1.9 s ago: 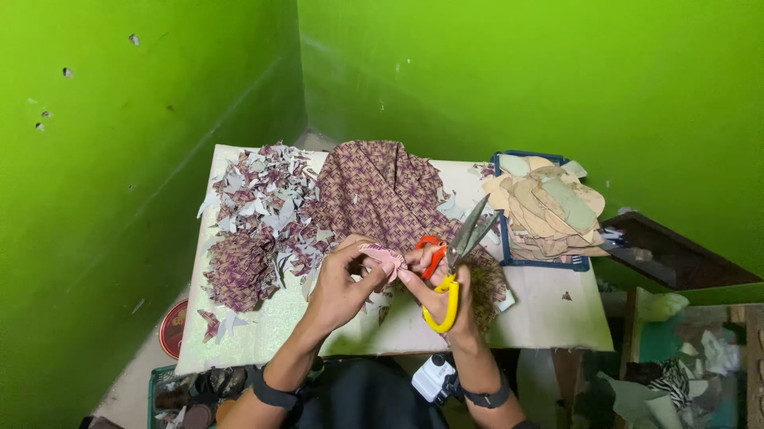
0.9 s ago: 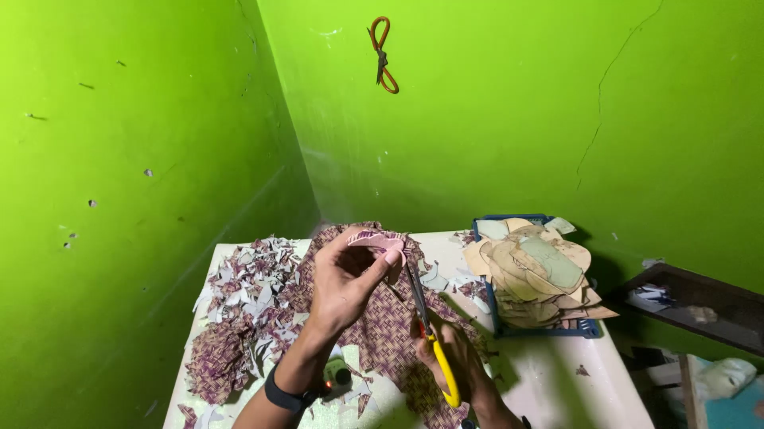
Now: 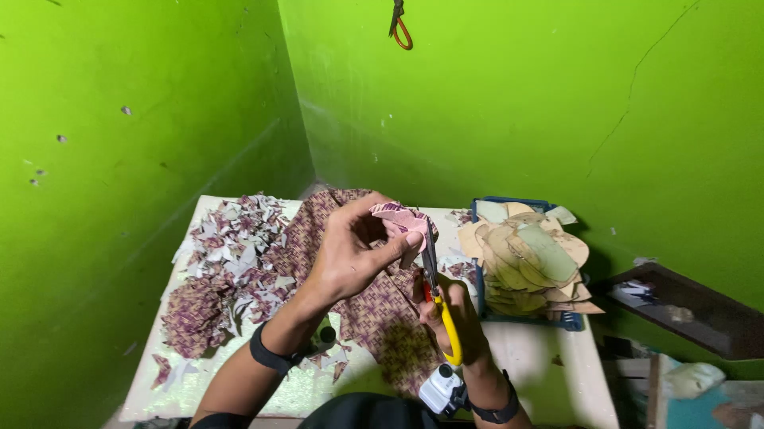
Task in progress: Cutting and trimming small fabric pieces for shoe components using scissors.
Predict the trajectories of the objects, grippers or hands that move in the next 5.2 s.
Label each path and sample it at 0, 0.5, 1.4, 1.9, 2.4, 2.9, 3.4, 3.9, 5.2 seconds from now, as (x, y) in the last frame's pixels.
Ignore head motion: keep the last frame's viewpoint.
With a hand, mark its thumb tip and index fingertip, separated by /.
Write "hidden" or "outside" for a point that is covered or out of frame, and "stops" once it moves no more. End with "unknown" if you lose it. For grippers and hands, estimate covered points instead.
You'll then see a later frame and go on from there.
scissors with red and yellow handles: (436, 296) (447, 281) (471, 255) (448, 261) (409, 290) (424, 261) (427, 282) (417, 285) (428, 302)
pink paper template: (407, 223) (418, 219) (403, 247) (387, 235) (363, 225) (364, 222) (382, 224) (387, 228) (388, 243)
small purple patterned fabric cutout: (393, 210) (401, 207) (401, 235) (385, 224) (356, 213) (358, 211) (379, 214) (383, 217) (381, 226)
left hand: (414, 235)/(413, 217) (425, 231)/(419, 216) (407, 265)/(408, 256) (392, 240)/(394, 237) (364, 227)/(365, 225) (365, 227)/(364, 221) (386, 229)/(383, 219) (392, 234)/(388, 224) (392, 250)/(380, 224)
right hand: (432, 310)/(431, 281) (439, 295)/(438, 277) (429, 268)/(442, 254) (428, 266)/(421, 268) (415, 311)/(421, 301) (427, 282)/(428, 270) (431, 318)/(412, 295) (423, 322)/(404, 303) (438, 335)/(424, 319)

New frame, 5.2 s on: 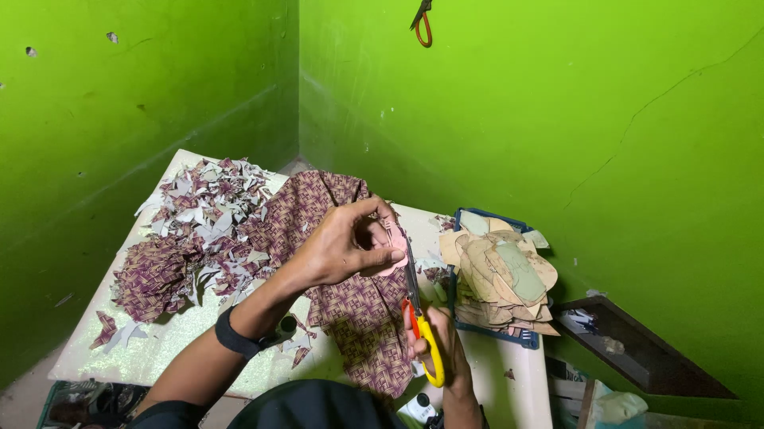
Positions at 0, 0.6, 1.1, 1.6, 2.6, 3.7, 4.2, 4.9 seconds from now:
scissors with red and yellow handles: (418, 312) (419, 306) (454, 286) (448, 284) (407, 308) (416, 270) (380, 269) (283, 257)
pink paper template: (395, 247) (402, 255) (398, 273) (394, 278) (391, 266) (368, 258) (338, 275) (212, 289)
small purple patterned fabric cutout: (392, 229) (395, 236) (395, 259) (392, 266) (393, 251) (365, 249) (335, 269) (221, 283)
left hand: (399, 255)/(390, 227) (408, 264)/(402, 243) (402, 288)/(396, 270) (397, 279)/(394, 273) (393, 260)/(386, 255) (353, 252)/(348, 245) (320, 278)/(327, 267) (198, 287)/(209, 270)
right hand: (426, 349)/(407, 328) (421, 348)/(402, 320) (413, 296)/(426, 290) (404, 287)/(424, 282) (407, 332)/(393, 318) (371, 277)/(389, 270) (348, 280)/(361, 272) (239, 263)/(258, 256)

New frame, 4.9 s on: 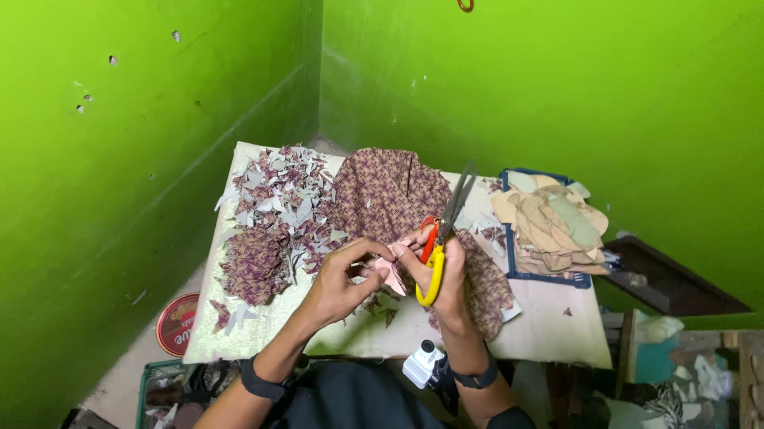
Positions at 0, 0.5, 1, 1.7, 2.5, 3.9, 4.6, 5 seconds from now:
scissors with red and yellow handles: (441, 238) (416, 275) (407, 276) (407, 282) (457, 319) (448, 294) stops
pink paper template: (390, 273) (356, 258) (349, 258) (341, 259) (372, 275) (398, 271) (305, 279) (289, 276)
small purple patterned fabric cutout: (396, 267) (362, 256) (357, 253) (349, 255) (383, 281) (351, 261) (248, 268) hidden
left hand: (384, 272)/(389, 257) (361, 274)/(359, 251) (354, 273)/(354, 239) (350, 274)/(344, 243) (376, 279)/(372, 260) (358, 261)/(357, 262) (245, 275)/(249, 266) (228, 271)/(219, 250)
right hand: (402, 248)/(418, 240) (377, 290)/(396, 280) (372, 282)/(388, 278) (368, 281)/(385, 277) (456, 331)/(463, 319) (410, 263)/(410, 263) (316, 271)/(313, 267) (294, 267)/(294, 261)

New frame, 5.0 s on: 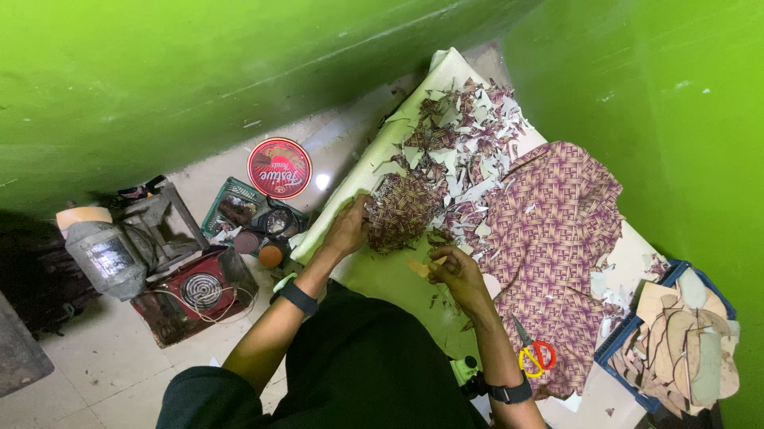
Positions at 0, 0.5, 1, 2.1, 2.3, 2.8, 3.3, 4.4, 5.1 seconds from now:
scissors with red and yellow handles: (530, 347) (530, 347) (530, 347) (535, 346) (540, 353) (551, 401) (559, 402) (624, 393) (605, 358)
pink paper template: (420, 269) (420, 274) (455, 300) (521, 343) (520, 347) (498, 372) (532, 419) (598, 411) (580, 382)
large purple patterned fabric sheet: (559, 244) (559, 244) (559, 244) (559, 244) (559, 244) (559, 244) (559, 244) (544, 261) (573, 267)
left hand: (367, 225)/(370, 200) (411, 272)/(406, 264) (442, 298)/(441, 296) (515, 343)/(507, 333) (513, 343)/(504, 329) (490, 365)/(485, 354) (540, 416)/(535, 404) (522, 332)/(511, 327) (546, 350)/(544, 353)
right hand: (430, 266)/(431, 257) (433, 272)/(434, 266) (497, 328)/(497, 324) (533, 354)/(554, 357) (536, 367)/(549, 363) (531, 411)/(536, 410) (532, 416)/(542, 407) (614, 413)/(620, 395) (597, 384)/(604, 365)

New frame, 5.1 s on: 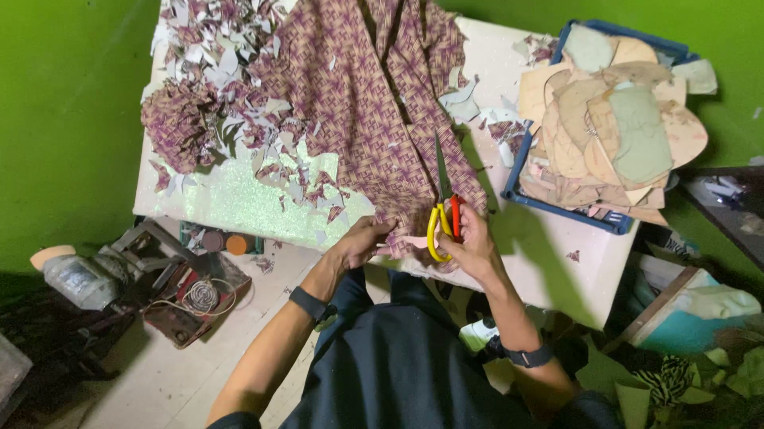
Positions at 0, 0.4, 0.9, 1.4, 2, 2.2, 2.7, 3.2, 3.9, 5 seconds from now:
scissors with red and yellow handles: (444, 203) (459, 199) (531, 219) (523, 223) (496, 200) (474, 194) (471, 207) (404, 190) (399, 233) (375, 206)
pink paper template: (415, 241) (422, 237) (454, 247) (463, 260) (445, 240) (431, 239) (430, 248) (371, 236) (349, 260) (309, 201)
large purple patterned fabric sheet: (376, 113) (370, 91) (366, 110) (366, 122) (356, 107) (352, 94) (366, 92) (359, 93) (319, 110) (290, 95)
left hand: (391, 222)/(397, 226) (403, 207)/(414, 217) (422, 219)/(433, 232) (361, 197)/(372, 206) (360, 204)/(358, 194) (389, 212)/(342, 178) (309, 164)/(318, 157) (291, 176)/(298, 164) (322, 196)/(320, 202) (259, 159)/(273, 168)
right hand: (438, 235)/(444, 210) (446, 233)/(451, 213) (482, 246)/(500, 237) (488, 254)/(502, 240) (469, 233)/(477, 221) (452, 231)/(459, 217) (451, 241)/(457, 229) (387, 227)/(393, 213) (366, 257)/(381, 238) (337, 212)/(354, 214)

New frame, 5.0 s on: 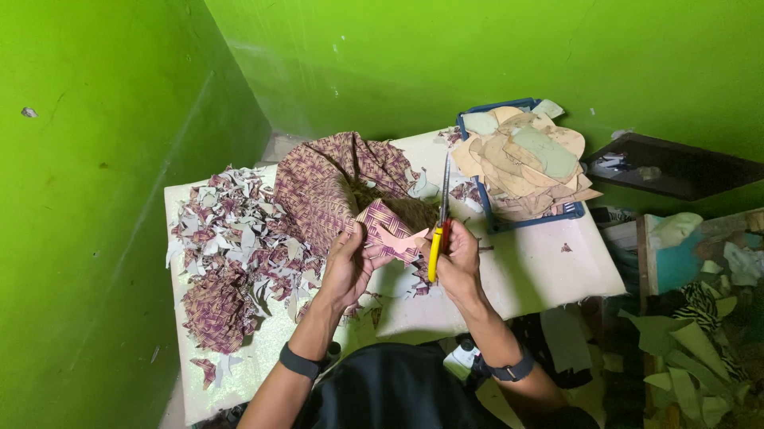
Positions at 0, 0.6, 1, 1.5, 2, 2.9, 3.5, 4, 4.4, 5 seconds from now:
scissors with red and yellow handles: (442, 223) (432, 225) (429, 228) (440, 226) (441, 221) (434, 223) (439, 223) (441, 225) (446, 236) (422, 302)
pink paper template: (398, 242) (400, 250) (401, 255) (400, 255) (399, 255) (393, 255) (394, 258) (398, 260) (394, 255) (364, 246)
large purple patterned fabric sheet: (349, 191) (351, 196) (354, 203) (354, 201) (351, 201) (351, 200) (352, 200) (353, 199) (355, 200) (366, 203)
left hand: (355, 228)/(365, 231) (381, 241)/(381, 238) (391, 255)/(388, 248) (391, 260)/(387, 252) (388, 257)/(382, 247) (386, 260)/(377, 249) (390, 261)/(382, 252) (392, 264)/(377, 243) (386, 260)/(369, 243) (367, 250)/(344, 239)
right hand: (418, 242)/(430, 236) (414, 247)/(423, 236) (419, 250)/(423, 236) (413, 248)/(426, 241) (411, 247)/(427, 239) (406, 245)/(420, 239) (408, 245)/(424, 240) (409, 245)/(428, 242) (422, 249)/(435, 249) (425, 310)/(412, 329)

